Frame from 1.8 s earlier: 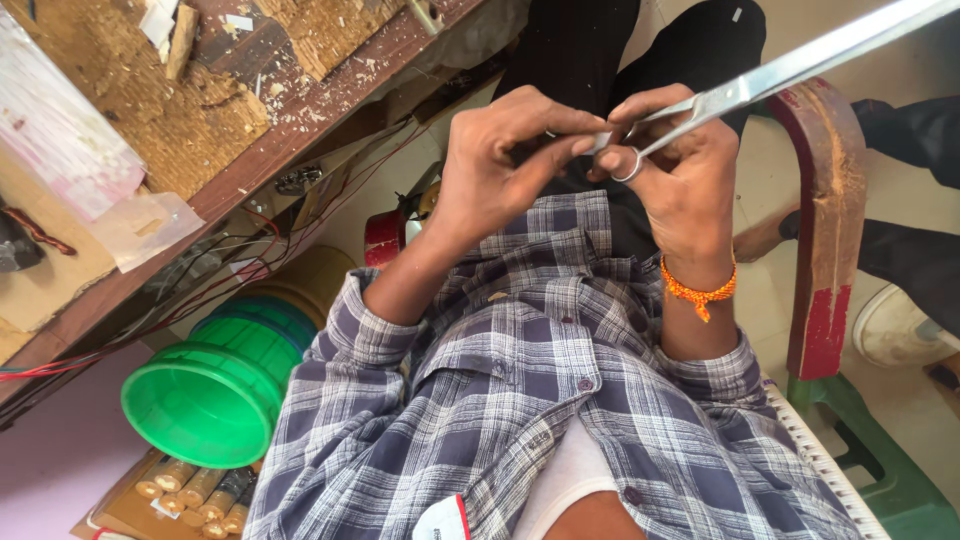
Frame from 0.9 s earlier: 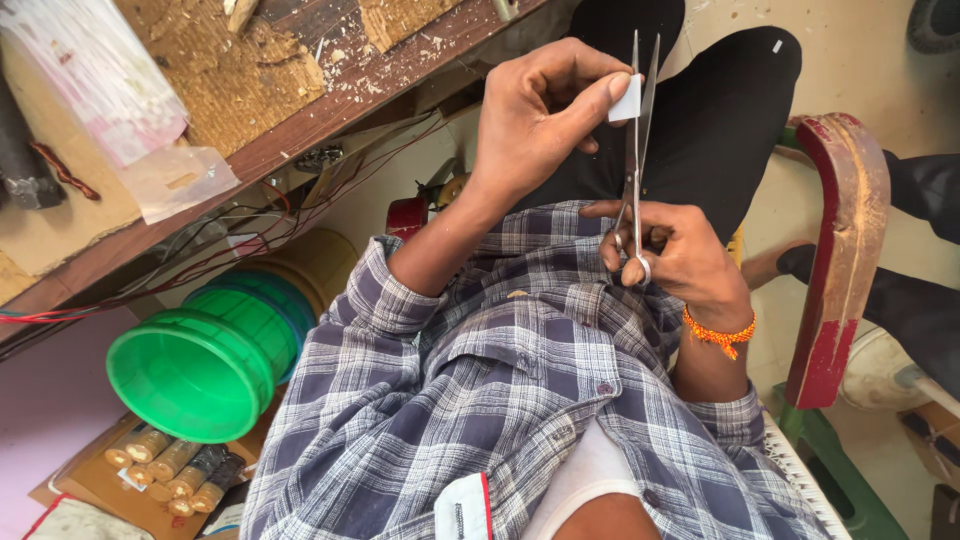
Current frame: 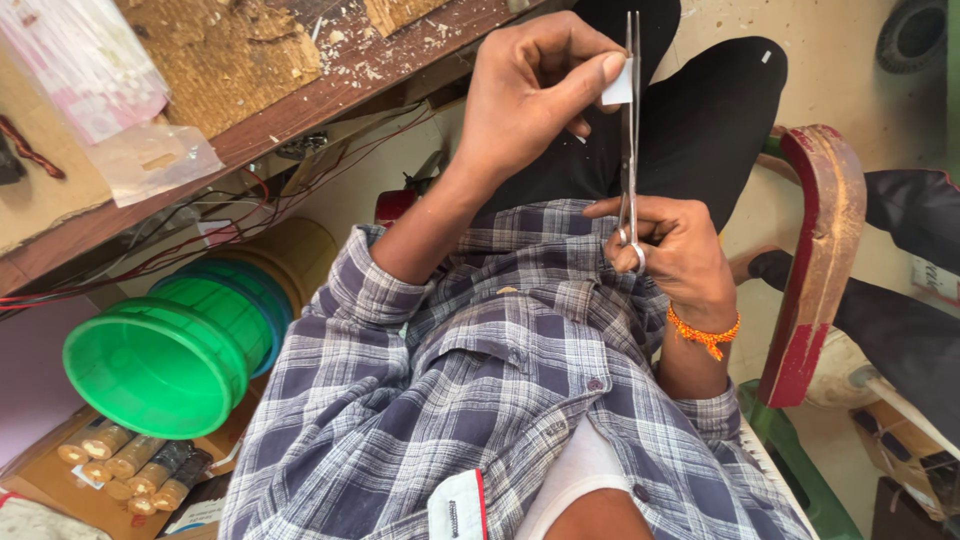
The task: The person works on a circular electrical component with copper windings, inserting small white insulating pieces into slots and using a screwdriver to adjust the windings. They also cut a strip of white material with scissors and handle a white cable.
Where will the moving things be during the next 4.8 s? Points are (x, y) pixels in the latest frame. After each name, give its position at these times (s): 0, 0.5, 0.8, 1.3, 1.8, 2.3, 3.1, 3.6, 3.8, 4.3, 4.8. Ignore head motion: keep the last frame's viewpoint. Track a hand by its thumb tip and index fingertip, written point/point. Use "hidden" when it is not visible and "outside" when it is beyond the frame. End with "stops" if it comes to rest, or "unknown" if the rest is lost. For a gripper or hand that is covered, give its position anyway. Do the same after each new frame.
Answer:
steel scissors: (631, 143) (825, 142) (650, 171) (637, 167) (632, 168) (914, 4) outside stops
small white insulating piece: (617, 84) (637, 88) (638, 97) (638, 108) (623, 104) (597, 106) (604, 99) (627, 104) (620, 99) (623, 100) (645, 78)
left hand: (614, 61)/(619, 63) (620, 86)/(623, 59) (618, 91)/(629, 71) (620, 100)/(626, 94) (620, 88)/(627, 86) (579, 120)/(587, 75) (591, 108)/(588, 101) (617, 105)/(618, 102) (606, 105)/(602, 98) (625, 107)/(626, 78) (620, 93)/(630, 71)
right hand: (606, 263)/(600, 219) (679, 201)/(687, 137) (599, 266)/(608, 188) (598, 287)/(597, 233) (612, 265)/(609, 240) (797, 122)/(812, 59) (604, 111)/(611, 75) (640, 118)/(650, 104) (631, 98)/(646, 82) (651, 90)/(650, 77) (648, 72)/(668, 71)

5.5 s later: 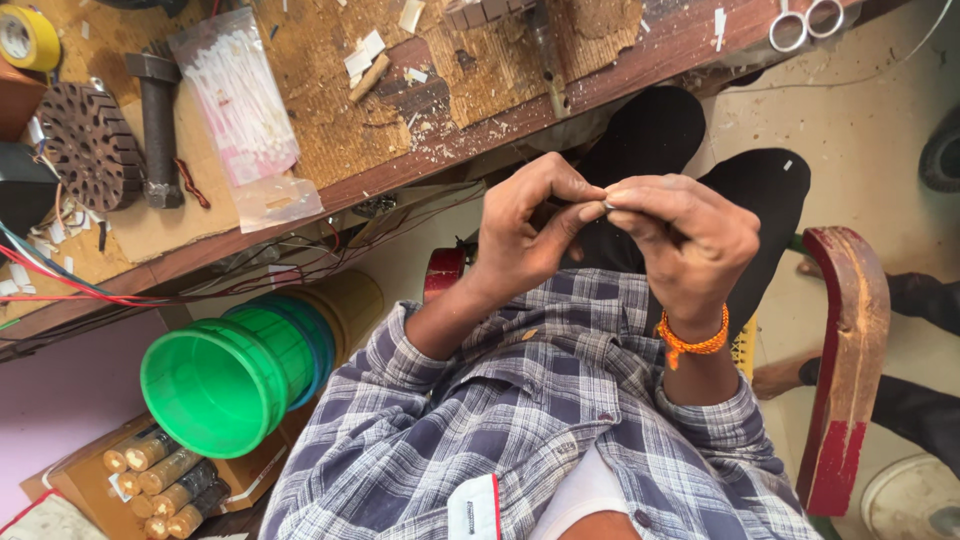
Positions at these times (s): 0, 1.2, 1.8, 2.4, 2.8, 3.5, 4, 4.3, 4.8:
small white insulating piece: (606, 204) (604, 227) (698, 184) (765, 118) (584, 29) (596, 5) outside outside outside
round stator with copper windings and shaft: (502, 8) (502, 8) (502, 8) outside outside outside outside outside outside
left hand: (601, 206)/(594, 197) (598, 237)/(600, 213) (569, 142)/(555, 97) outside (552, 16)/outside outside outside outside (597, 0)/outside
right hand: (609, 201)/(624, 189) (615, 217)/(613, 214) (697, 189)/(691, 184) (751, 108)/(772, 106) (593, 13)/(605, 17) outside outside outside outside

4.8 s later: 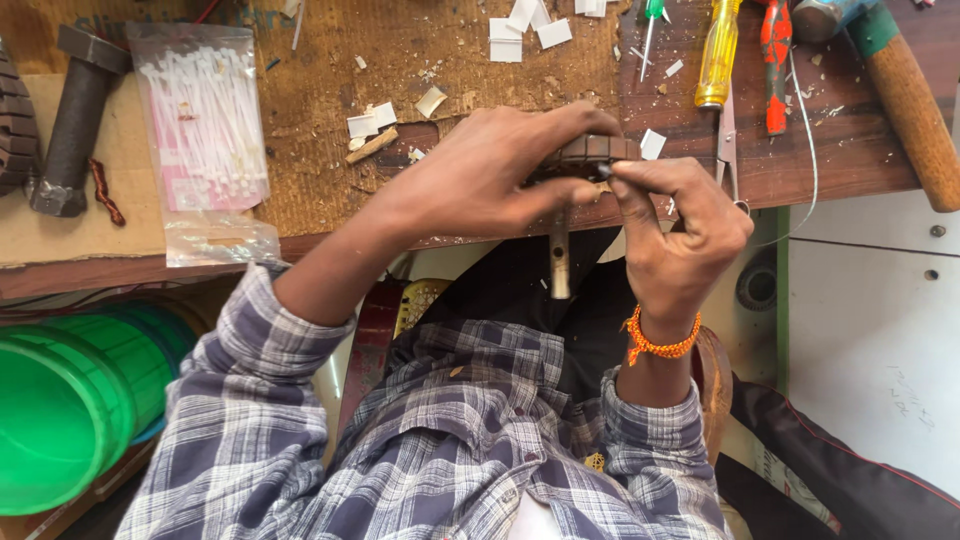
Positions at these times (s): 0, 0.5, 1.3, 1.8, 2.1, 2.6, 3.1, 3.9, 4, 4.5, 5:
small white insulating piece: (605, 171) (582, 191) (626, 191) (644, 174) hidden hidden hidden (564, 221) (562, 224) hidden hidden
round stator with copper windings and shaft: (573, 154) (565, 172) (605, 178) (606, 173) (613, 170) (621, 171) (628, 173) (557, 211) (552, 214) (552, 238) (580, 233)
left hand: (582, 191)/(605, 125) (548, 205)/(579, 142) (588, 199)/(575, 167) (599, 196)/(579, 163) (605, 194)/(584, 162) (613, 189)/(595, 157) (617, 194)/(602, 161) (556, 235)/(574, 170) (550, 241)/(552, 180) (559, 259)/(547, 212) (566, 251)/(571, 208)
right hand: (614, 167)/(626, 161) (597, 191)/(604, 187) (643, 185)/(636, 189) (648, 185)/(640, 187) (649, 185)/(639, 185) (656, 185)/(648, 188) (641, 187)/(636, 190) (557, 225)/(598, 165) (557, 223)/(592, 170) (552, 247)/(585, 199) (585, 235)/(608, 203)

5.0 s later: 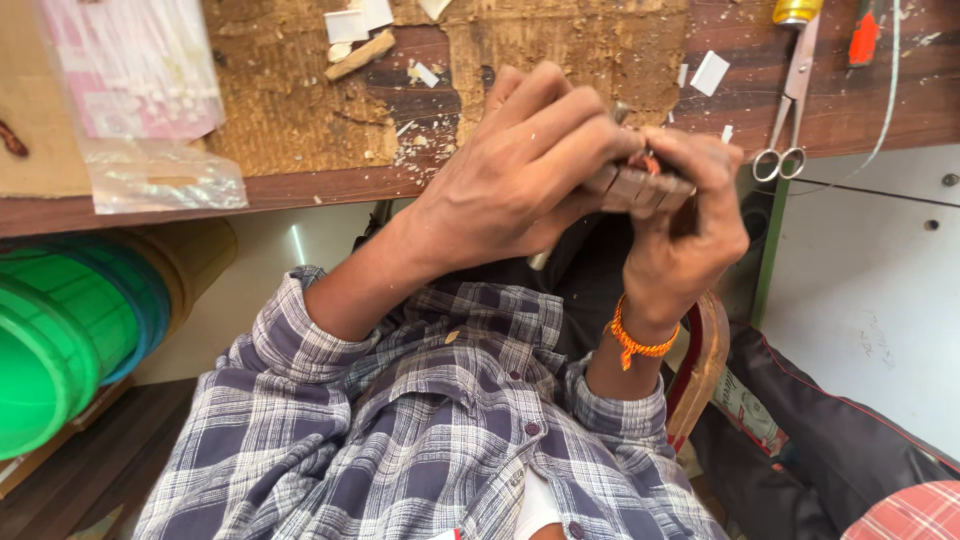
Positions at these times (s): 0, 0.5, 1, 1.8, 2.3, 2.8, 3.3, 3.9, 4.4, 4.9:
round stator with copper windings and shaft: (627, 180) (633, 126) (600, 173) (613, 166) (634, 147) (653, 95) (673, 62) (592, 187) (588, 179) (590, 174)
left hand: (598, 197)/(616, 146) (612, 164)/(616, 97) (588, 208)/(591, 141) (584, 215)/(590, 160) (596, 182)/(648, 97) (646, 137)/(644, 42) (660, 104)/(655, 25) (555, 206)/(600, 154) (580, 210)/(585, 167) (581, 208)/(583, 170)
right hand: (632, 181)/(655, 140) (638, 149)/(653, 118) (627, 193)/(640, 183) (646, 192)/(669, 167) (658, 199)/(712, 173) (643, 121)/(671, 104) (666, 94)/(690, 79) (596, 203)/(644, 159) (611, 200)/(639, 176) (613, 198)/(634, 189)

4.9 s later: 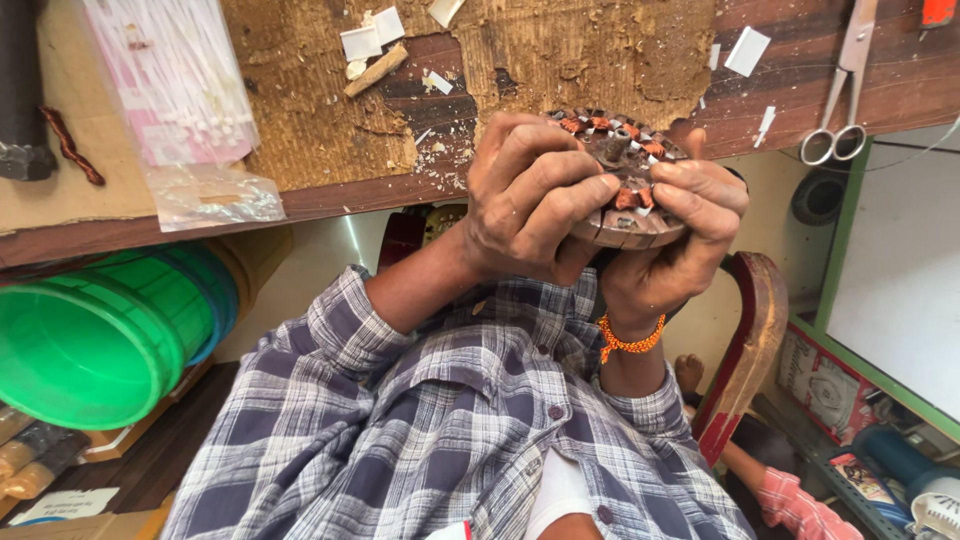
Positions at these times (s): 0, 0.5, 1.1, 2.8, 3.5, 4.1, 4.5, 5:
round stator with copper windings and shaft: (617, 177) (622, 168) (633, 55) (639, 57) (632, 57) (649, 46) (654, 60) (667, 73)
green-handled screwdriver: outside outside outside outside (873, 133) (868, 79) (848, 169) (918, 213)
left hand: (608, 211)/(607, 175) (608, 202)/(611, 155) (619, 105)/(627, 58) (576, 135)/(654, 45) (607, 125)/(675, 43) (602, 115)/(701, 34) (622, 107)/outside (663, 112)/outside
right hand: (641, 200)/(665, 189) (642, 170)/(680, 146) (656, 40)/(691, 7) outside (865, 151)/outside (797, 95)/(882, 41) (820, 176)/(878, 144) (896, 238)/outside

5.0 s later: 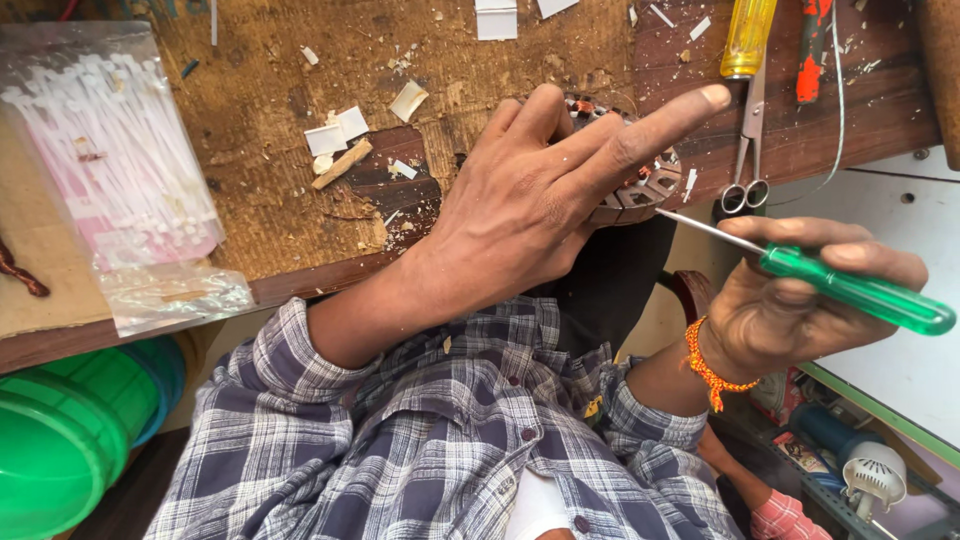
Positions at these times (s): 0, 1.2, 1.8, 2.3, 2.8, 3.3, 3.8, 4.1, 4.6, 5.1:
round stator with copper windings and shaft: (607, 168) (615, 190) (592, 203) (595, 217) (599, 215) (601, 199) (606, 212) stops
green-handled screwdriver: (810, 270) (802, 254) (791, 301) (800, 276) (793, 302) (853, 336) (814, 315) (792, 304) (775, 303) (775, 299)
left hand: (605, 191)/(681, 114) (631, 218)/(681, 99) (603, 232)/(635, 94) (621, 243)/(661, 109) (617, 243)/(648, 117) (609, 217)/(652, 94) (632, 230)/(663, 110) (620, 234)/(658, 111) (615, 230)/(647, 113) (613, 229)/(646, 106)
right hand: (797, 287)/(851, 249) (780, 309)/(844, 221) (771, 328)/(840, 275) (799, 304)/(825, 242) (756, 322)/(833, 263) (848, 370)/(938, 322) (799, 332)/(872, 282) (753, 318)/(838, 270) (738, 316)/(821, 266) (737, 310)/(819, 264)

